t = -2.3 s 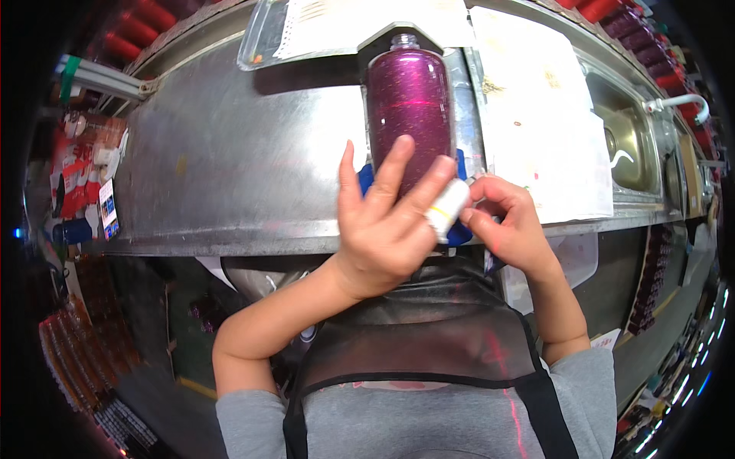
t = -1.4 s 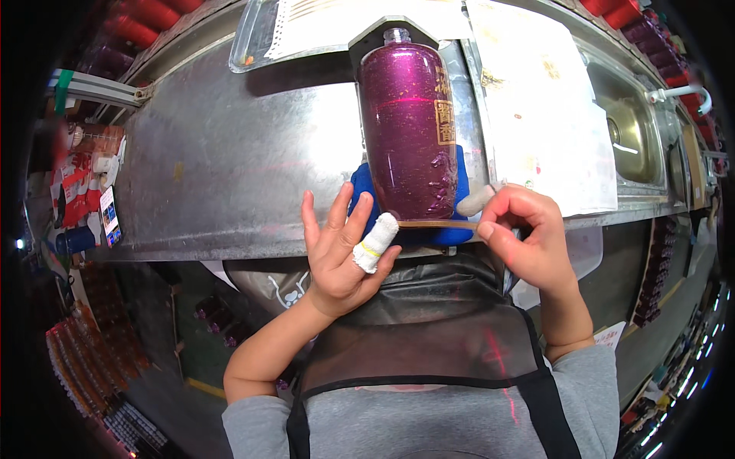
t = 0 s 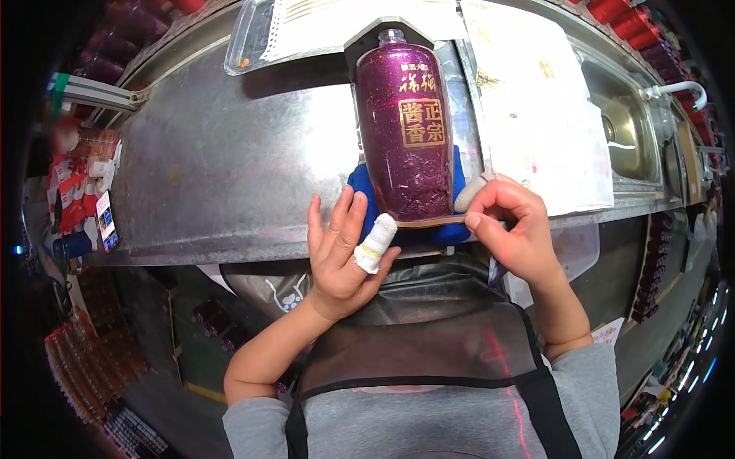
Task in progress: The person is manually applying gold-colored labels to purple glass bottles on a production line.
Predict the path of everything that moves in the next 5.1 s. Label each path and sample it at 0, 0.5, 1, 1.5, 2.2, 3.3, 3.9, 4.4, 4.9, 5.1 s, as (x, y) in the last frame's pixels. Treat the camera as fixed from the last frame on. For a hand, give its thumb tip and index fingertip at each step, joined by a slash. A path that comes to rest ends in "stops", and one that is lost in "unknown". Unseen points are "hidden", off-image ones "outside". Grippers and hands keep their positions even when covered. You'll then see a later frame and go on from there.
thin gold strip decal: (427, 221) (415, 222) (413, 225) (419, 225) (421, 224) (401, 220) (431, 217) (420, 216) (415, 221) (412, 221)
small blue squeegee: (493, 270) (488, 260) (468, 253) (446, 246) (448, 272) (445, 267) hidden hidden hidden hidden
left hand: (390, 249)/(388, 215) (412, 243)/(428, 218) (407, 242)/(378, 184) (390, 254)/(382, 216) (394, 245)/(409, 222) (400, 243)/(414, 223) (398, 242)/(396, 201) (399, 230)/(388, 187) (393, 224)/(380, 180) (396, 223)/(380, 178)
right hand: (470, 222)/(475, 221) (463, 215)/(469, 215) (448, 230)/(456, 218) (408, 229)/(445, 199) (439, 222)/(449, 199) (442, 211)/(448, 194) (431, 263)/(415, 250) (442, 244)/(443, 220) (445, 257)/(436, 242) (441, 256)/(426, 238)

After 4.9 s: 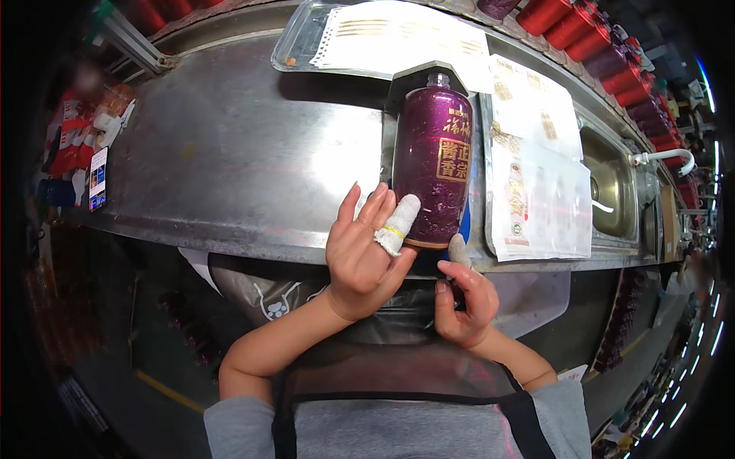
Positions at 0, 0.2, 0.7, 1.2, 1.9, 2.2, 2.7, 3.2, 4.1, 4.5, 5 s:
purple glass bottle: (433, 161) (435, 160) (438, 160) (437, 154) (426, 162) (424, 166) (418, 167) (419, 168) (413, 166) (407, 170) (428, 166)
thin gold strip decal: (426, 244) (423, 244) (445, 245) (430, 246) (408, 247) (421, 252) (418, 253) (419, 254) (411, 255) (404, 254) (424, 251)
clear label with gold characters: (517, 197) (517, 197) (517, 197) (517, 197) (517, 197) (517, 197) (517, 197) (518, 203) (596, 175) (584, 187) (614, 173)
small blue squeegee: hidden hidden hidden hidden hidden hidden (538, 216) (533, 212) (611, 211) (586, 218) (618, 211)
left hand: (403, 245)/(405, 201) (405, 244)/(406, 200) (406, 241)/(396, 189) (439, 248)/(453, 221) (401, 244)/(404, 183) (426, 248)/(411, 174) (427, 252)/(409, 173) (428, 250)/(406, 172) (421, 250)/(380, 165) (403, 241)/(383, 165) (439, 253)/(399, 166)
right hand: (443, 282)/(441, 266) (440, 281)/(434, 261) (435, 280)/(419, 261) (438, 290)/(431, 275) (432, 290)/(424, 264) (473, 255)/(472, 235) (525, 181)/(528, 174) (520, 183)/(530, 169) (611, 181)/(610, 181) (590, 198)/(595, 203) (630, 173)/(631, 171)

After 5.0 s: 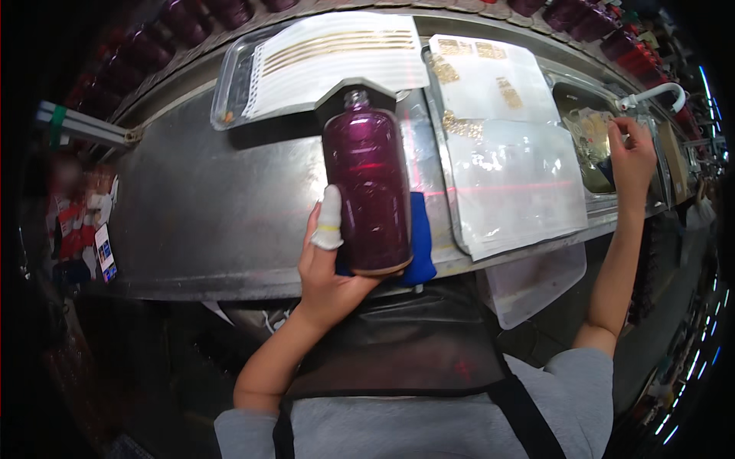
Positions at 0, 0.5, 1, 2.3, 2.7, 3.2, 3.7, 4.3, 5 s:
clear label with gold characters: (590, 131) (429, 276) (359, 193) (363, 197) (362, 196) (362, 195) (361, 194) (356, 191) (356, 190)
small blue squeegee: (606, 170) (594, 223) (456, 173) (437, 177) (435, 176) (432, 176) (427, 176) stops
left hand: (400, 268)/(338, 195) (368, 278)/(326, 184) (382, 254)/(339, 186) (380, 257)/(341, 190) (379, 258)/(340, 192) (386, 247)/(353, 199) (383, 246)/(351, 199) (356, 191)/(335, 157) (345, 173)/(344, 152)
right hand: (612, 124)/(613, 122) (526, 228)/(532, 188) (386, 128)/(393, 121) (373, 126)/(375, 122) (373, 127)/(375, 122) (373, 129)/(376, 124) (369, 128)/(374, 122) (373, 122)/(378, 118) (374, 122)/(381, 117)

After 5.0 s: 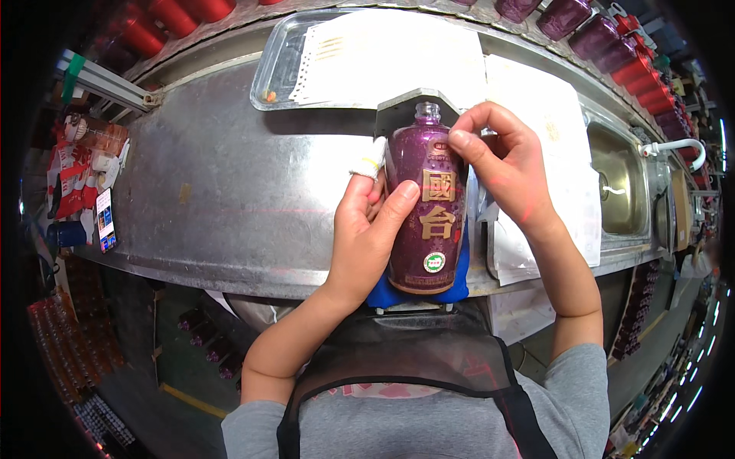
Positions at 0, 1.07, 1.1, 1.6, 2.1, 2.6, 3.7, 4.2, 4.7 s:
small blue squeegee: (487, 208) (486, 210) (485, 209) (482, 212) (480, 214) (477, 217) (468, 319) (474, 314) (477, 282)
left hand: (412, 186)/(406, 161) (417, 152)/(398, 123) (419, 149)/(401, 123) (420, 153)/(407, 127) (420, 154)/(407, 131) (433, 142)/(422, 131) (423, 275)/(390, 200) (427, 265)/(395, 197) (424, 239)/(395, 181)
right hand: (449, 140)/(454, 135) (451, 135)/(452, 134) (448, 136)/(450, 135) (442, 162)/(450, 137) (439, 159)/(449, 135) (444, 149)/(451, 132) (439, 274)/(466, 210) (445, 266)/(469, 208) (461, 218)/(463, 197)

